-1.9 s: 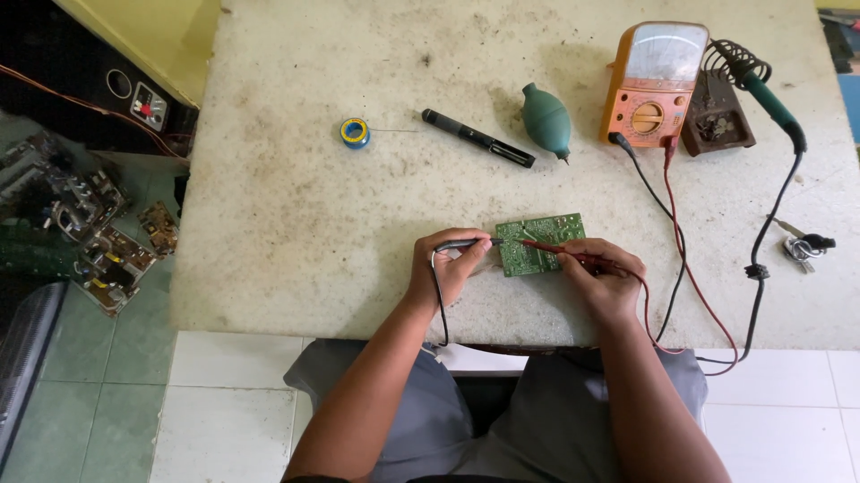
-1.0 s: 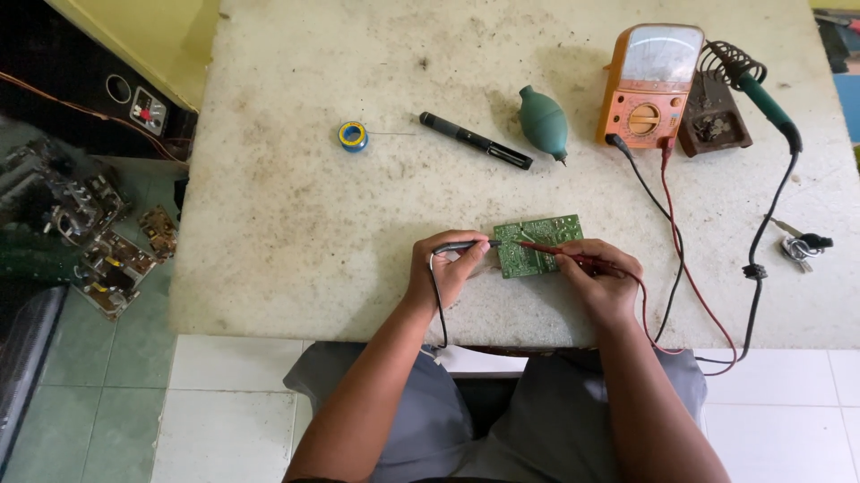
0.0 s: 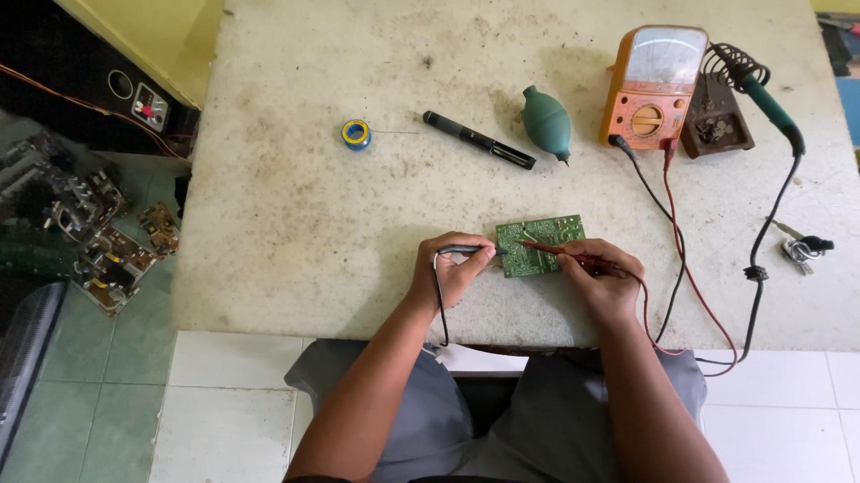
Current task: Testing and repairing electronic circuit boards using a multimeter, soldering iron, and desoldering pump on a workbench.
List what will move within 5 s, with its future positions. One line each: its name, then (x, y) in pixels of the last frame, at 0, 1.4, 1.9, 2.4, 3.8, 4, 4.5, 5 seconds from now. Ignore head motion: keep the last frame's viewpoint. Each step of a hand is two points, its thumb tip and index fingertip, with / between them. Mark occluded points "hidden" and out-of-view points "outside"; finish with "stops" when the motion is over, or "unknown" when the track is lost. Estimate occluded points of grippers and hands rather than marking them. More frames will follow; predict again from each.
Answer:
left hand: (495, 251)/(493, 242) (494, 251)/(494, 241) (496, 246)/(495, 236) (495, 246)/(495, 237) (487, 241)/(485, 233) (490, 243)/(490, 235) (488, 243)/(489, 236) (480, 240)/(480, 235)
right hand: (558, 257)/(567, 250) (570, 255)/(581, 252) (570, 255)/(578, 253) (569, 254)/(579, 253) (576, 251)/(587, 250) (572, 252)/(584, 250) stops

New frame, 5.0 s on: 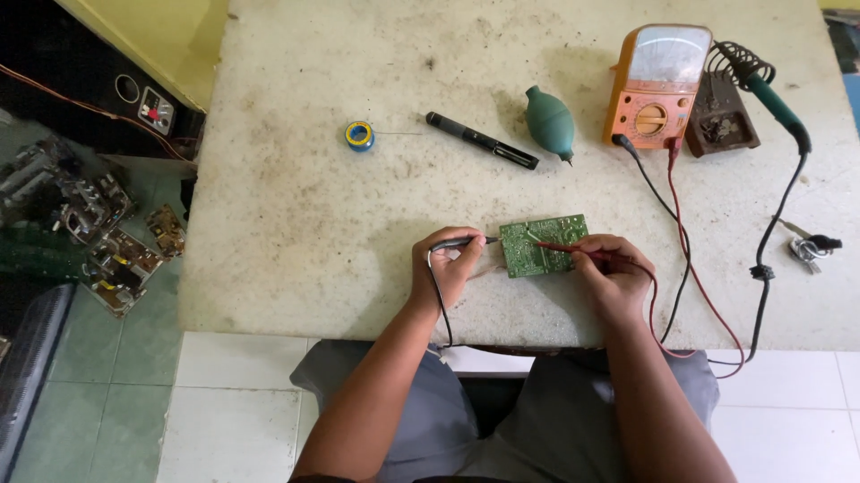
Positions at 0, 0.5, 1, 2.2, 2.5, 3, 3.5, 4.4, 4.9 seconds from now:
black multimeter probe: (462, 241) (463, 241) (463, 241) (466, 244) (466, 243) (477, 256) stops
left hand: (484, 240)/(484, 234) (486, 240)/(484, 234) (485, 239)/(483, 234) (490, 241)/(490, 238) (488, 241)/(488, 235) (500, 254)/(500, 248) stops

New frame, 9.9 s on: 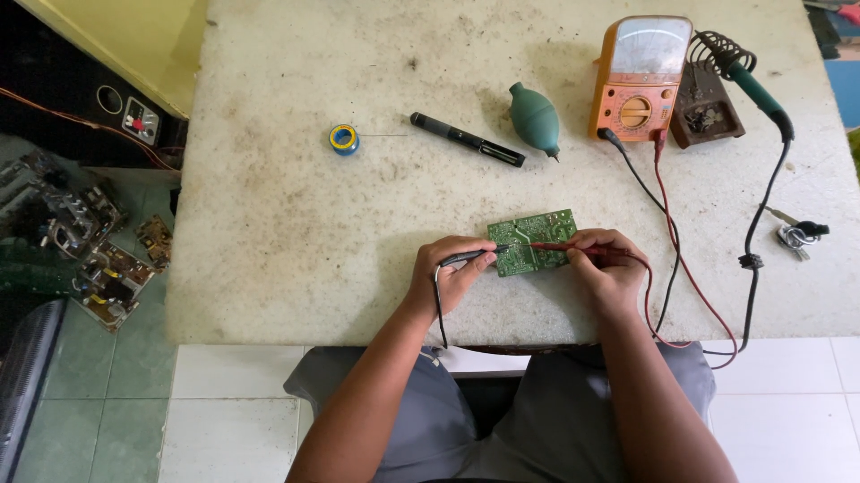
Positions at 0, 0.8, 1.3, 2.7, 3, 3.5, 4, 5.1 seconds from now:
black multimeter probe: (470, 254) (471, 256) (471, 257) (427, 219) (390, 165) (397, 160) (410, 160) (410, 160)
red multimeter probe: (570, 247) (570, 248) (571, 248) (619, 221) (660, 147) (626, 156) (618, 162) (620, 160)
black desoldering pump: (468, 140) (468, 140) (468, 140) (468, 140) (468, 140) (468, 140) (468, 140) (494, 115)
left hand: (494, 253)/(494, 246) (497, 261)/(495, 252) (496, 258)/(495, 252) (453, 215)/(450, 210) (409, 162)/(409, 159) (414, 165)/(416, 163) (373, 159)/(377, 129) (499, 76)/(511, 127)
right hand: (567, 251)/(577, 248) (567, 250)/(576, 247) (566, 250)/(575, 248) (628, 232)/(643, 230) (672, 152)/(678, 149) (620, 161)/(623, 156) (604, 181)/(626, 152) (603, 183)/(617, 154)

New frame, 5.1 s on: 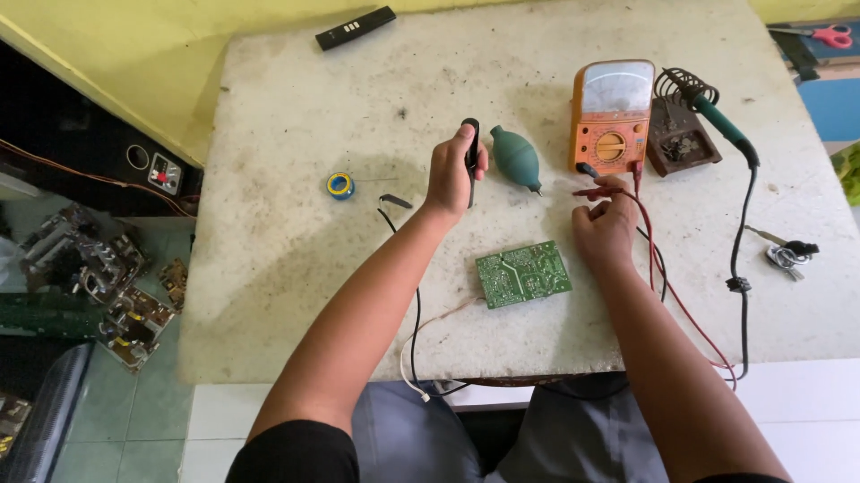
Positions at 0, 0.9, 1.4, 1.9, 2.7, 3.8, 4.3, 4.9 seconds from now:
black desoldering pump: (470, 158) (476, 156) (466, 154) (466, 156) (457, 152) (479, 277) (492, 284) (491, 284)
teal soldering iron: (714, 115) (714, 115) (714, 115) (714, 115) (747, 110) (674, 310) (669, 317) (667, 317)
left hand: (470, 126)/(487, 168) (483, 151)/(492, 162) (486, 167)/(478, 167) (482, 168)/(478, 169) (477, 165)/(473, 167) (494, 273)/(483, 268) (501, 288)/(489, 277) (496, 283)/(491, 279)
right hand: (587, 213)/(596, 185) (594, 219)/(606, 189) (532, 197)/(537, 173) (665, 190)/(661, 185) (789, 106)/(790, 112) (685, 316)/(693, 312) (672, 324)/(685, 323) (668, 321)/(681, 323)

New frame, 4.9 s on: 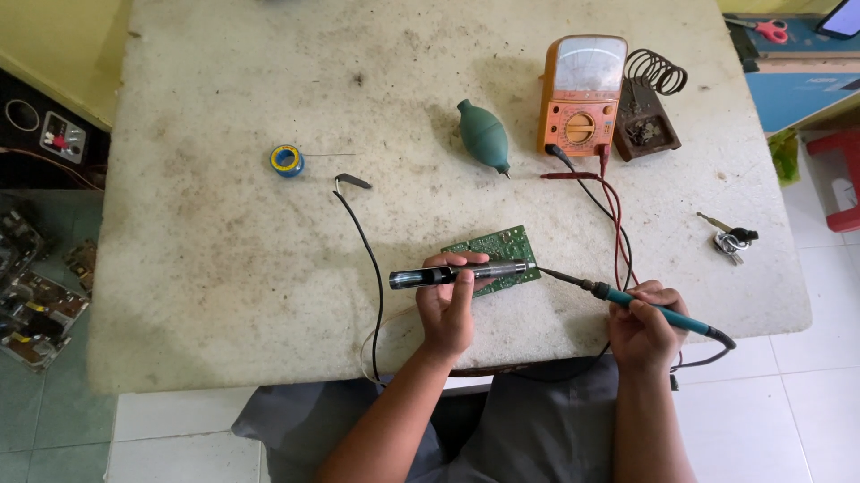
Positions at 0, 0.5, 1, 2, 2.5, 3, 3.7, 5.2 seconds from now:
green circuit board: (490, 262) (490, 262) (490, 262) (490, 262) (490, 262) (494, 263) (483, 224) (480, 264)
black desoldering pump: (462, 274) (463, 275) (463, 273) (473, 167) (457, 159) stops
teal soldering iron: (632, 302) (630, 301) (629, 299) (643, 299) (648, 299) (647, 299) (648, 301) (737, 129)
left hand: (465, 270)/(459, 265) (468, 271)/(462, 266) (468, 270)/(463, 265) (468, 177)/(475, 169) (463, 164)/(464, 163) (513, 279)/(475, 245) (477, 252)/(483, 203) (347, 255)/(332, 261)
right hand: (630, 305)/(643, 307) (629, 305)/(641, 306) (629, 304)/(642, 304) (643, 306)/(651, 300) (648, 303)/(656, 298) (646, 302)/(653, 297) (646, 304)/(653, 298) (743, 134)/(754, 141)

